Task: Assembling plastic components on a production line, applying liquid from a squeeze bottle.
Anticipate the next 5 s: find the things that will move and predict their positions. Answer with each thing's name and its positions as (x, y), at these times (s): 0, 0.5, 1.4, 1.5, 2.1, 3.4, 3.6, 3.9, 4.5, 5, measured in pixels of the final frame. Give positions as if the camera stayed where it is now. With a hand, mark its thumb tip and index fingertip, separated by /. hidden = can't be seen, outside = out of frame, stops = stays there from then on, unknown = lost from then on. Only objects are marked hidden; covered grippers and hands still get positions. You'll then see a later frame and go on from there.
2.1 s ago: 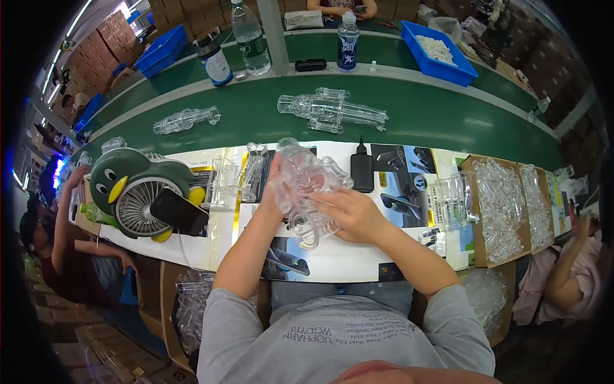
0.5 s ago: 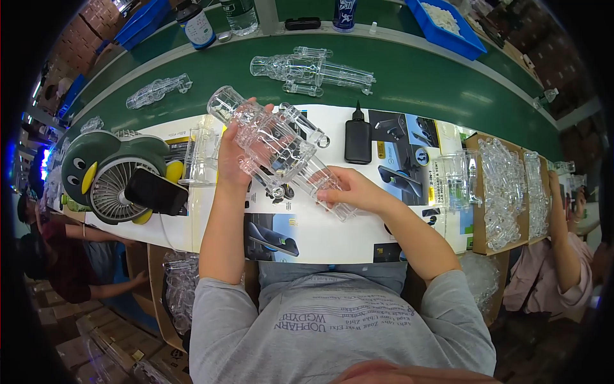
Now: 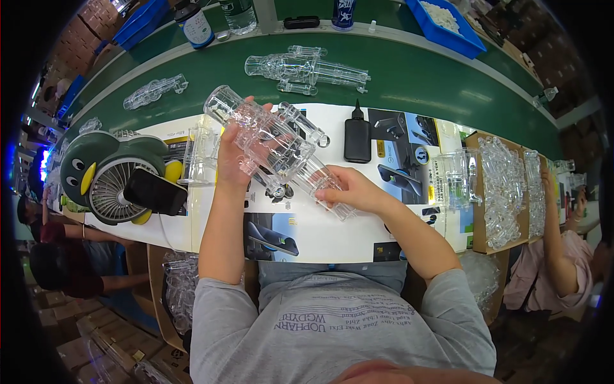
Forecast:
clear plastic figurine upper body: (262, 135) (264, 138) (260, 136) (261, 136) (261, 137) (419, 68) (453, 86) (446, 91) stops
clear plastic figurine legs: (322, 185) (323, 187) (319, 171) (320, 171) (320, 171) (460, 96) (488, 103) (479, 101) stops
clear plastic figurine legs: (457, 179) (457, 179) (457, 179) (457, 179) (457, 179) (457, 179) (457, 179) (457, 179) (457, 179) (415, 174)
left hand: (230, 121)/(251, 99) (235, 126)/(254, 104) (245, 133)/(261, 105) (245, 134)/(261, 105) (247, 134)/(260, 108) (255, 118)/(268, 106) (256, 118)/(269, 107) (256, 121)/(268, 111) (263, 122)/(276, 114) (293, 140)/(307, 134)
right hand: (317, 196)/(312, 184) (318, 197)/(314, 180) (332, 191)/(320, 144) (333, 191)/(321, 143) (335, 190)/(321, 144) (461, 110)/(468, 86) (490, 116)/(492, 94) (495, 109)/(492, 96) (469, 115)/(469, 107) (420, 159)/(424, 148)

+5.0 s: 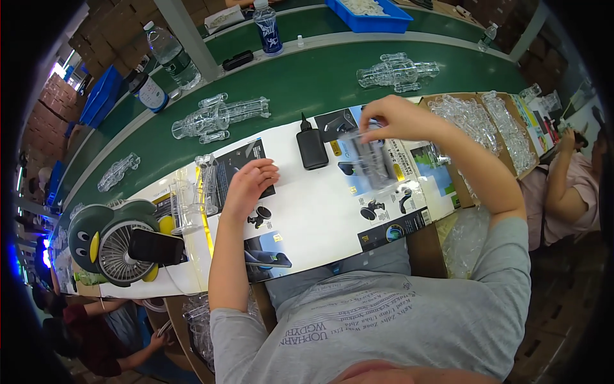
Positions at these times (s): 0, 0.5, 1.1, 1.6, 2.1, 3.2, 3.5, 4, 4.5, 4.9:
clear plastic figurine legs: (370, 158) (252, 167) (249, 165) (246, 161) (246, 172) (257, 169) stops
black squeeze bottle: (311, 147) (311, 147) (324, 121) (332, 124) (331, 136) (334, 155) (333, 155) (334, 153) (335, 151) (335, 148)
left hand: (255, 168)/(267, 158) (254, 174)/(270, 153) (256, 165)/(258, 148) (250, 167)/(242, 146) (271, 173)/(249, 158) (269, 174)/(254, 154) stops
right hand: (368, 143)/(370, 133) (308, 137)/(288, 127) (325, 129)/(324, 110) (347, 112)/(337, 126) (340, 118)/(330, 135) (332, 157)/(334, 145) (332, 155)/(333, 146) (332, 155)/(334, 142) (333, 153)/(334, 140) (333, 148)/(335, 139)

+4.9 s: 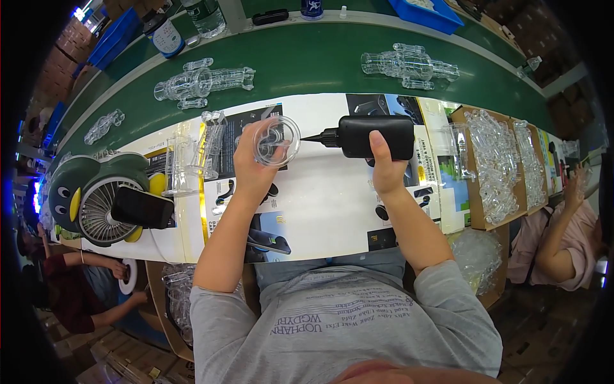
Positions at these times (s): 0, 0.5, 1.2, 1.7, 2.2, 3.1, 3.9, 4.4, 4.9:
clear plastic figurine legs: (275, 141) (279, 142) (280, 141) (278, 138) (279, 136) (279, 141) (281, 152) (282, 161) (285, 173)
black squeeze bottle: (370, 136) (373, 134) (374, 128) (372, 127) (373, 127) (375, 126) (378, 125) stops
left hand: (286, 144)/(275, 121) (288, 146)/(279, 122) (286, 152)/(277, 127) (286, 150)/(270, 124) (278, 145)/(269, 119) (268, 141)/(266, 121) (273, 146)/(276, 128) (273, 152)/(284, 139) (277, 158)/(293, 152)
right hand: (370, 136)/(373, 127) (373, 131)/(374, 126) (372, 126)/(372, 120) (369, 126)/(370, 117) (369, 126)/(370, 117) (378, 119)/(376, 117) (380, 117)/(379, 116) (381, 121)/(378, 112) (379, 126)/(376, 115)

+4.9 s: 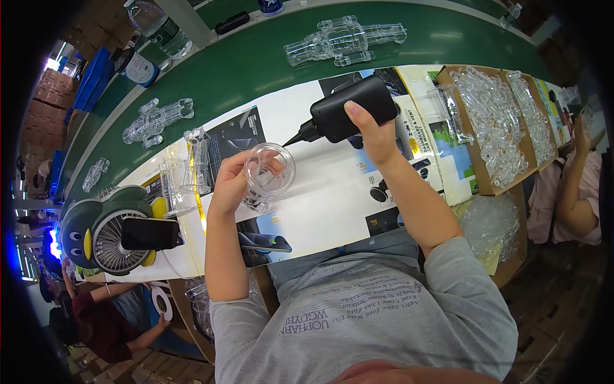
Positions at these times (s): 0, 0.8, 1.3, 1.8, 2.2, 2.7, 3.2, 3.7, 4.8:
clear plastic figurine legs: (267, 175) (268, 178) (271, 182) (274, 187) (275, 190) (277, 192) (278, 193) (275, 191) (247, 156)
black squeeze bottle: (349, 110) (349, 112) (348, 114) (347, 117) (345, 120) (343, 122) (342, 124) (346, 112) (303, 112)
left hand: (255, 163)/(272, 152) (257, 165)/(277, 156) (262, 167)/(281, 162) (268, 173)/(286, 168) (271, 176)/(289, 172) unknown
right hand: (347, 107)/(344, 95) (347, 109)/(343, 94) (346, 112)/(342, 96) (345, 114)/(344, 104) (343, 120)/(339, 100) (340, 124)/(336, 104) (339, 128)/(335, 106) (348, 107)/(343, 92) (329, 125)/(298, 103)

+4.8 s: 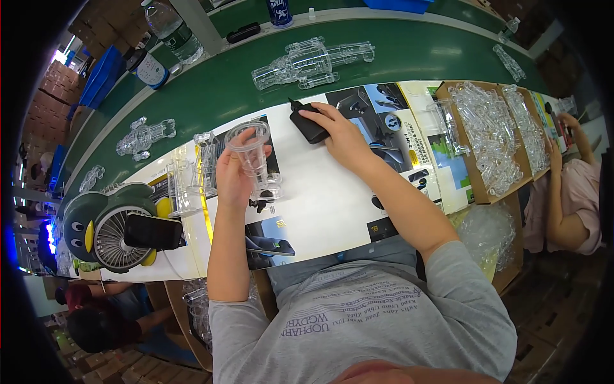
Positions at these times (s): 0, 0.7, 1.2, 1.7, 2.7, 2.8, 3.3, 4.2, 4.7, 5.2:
clear plastic figurine legs: (256, 161) (281, 155) (313, 124) (365, 86) (363, 91) (360, 92) (358, 92) (354, 94) stops
bunch of clear plastic leg parts: hidden hidden hidden hidden hidden hidden (202, 293) (244, 190) (253, 215) (249, 204)
left hand: (239, 144)/(252, 130) (267, 164)/(258, 131) (272, 164)/(254, 128) (260, 153)/(262, 138) (245, 293)/(224, 276) (242, 295)/(223, 280) (219, 300)/(209, 296) (230, 212)/(217, 206) (236, 252)/(227, 240) (270, 237)/(256, 213)
right hand: (334, 135)/(306, 113) (294, 180)/(287, 140) (310, 151)/(314, 123) (356, 107)/(363, 93) (352, 111)/(361, 102) (349, 111)/(358, 103) (348, 113)/(361, 109) (346, 116)/(354, 98) stops

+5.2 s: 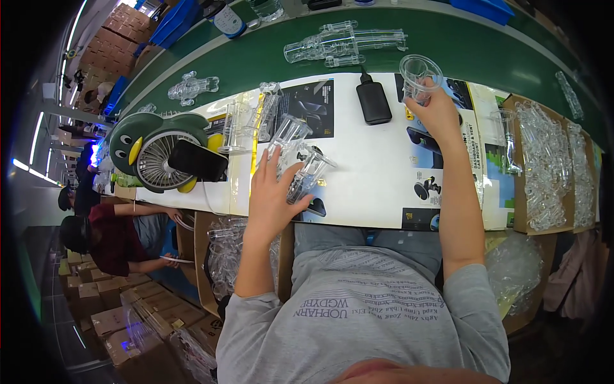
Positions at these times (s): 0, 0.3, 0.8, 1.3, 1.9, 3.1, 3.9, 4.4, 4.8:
bunch of clear plastic leg parts: (297, 158) (308, 118) (297, 113) stops
bunch of clear plastic leg parts: hidden hidden hidden hidden hidden (226, 235) (209, 244) (228, 202) (245, 108)
left hand: (308, 193)/(301, 166) (319, 144)/(304, 127) (277, 128)/(263, 122) (234, 223)/(226, 222) (248, 227)/(241, 220) (238, 227)/(237, 226) (208, 243)/(203, 239) (209, 230)/(202, 218) (257, 142)/(249, 130)

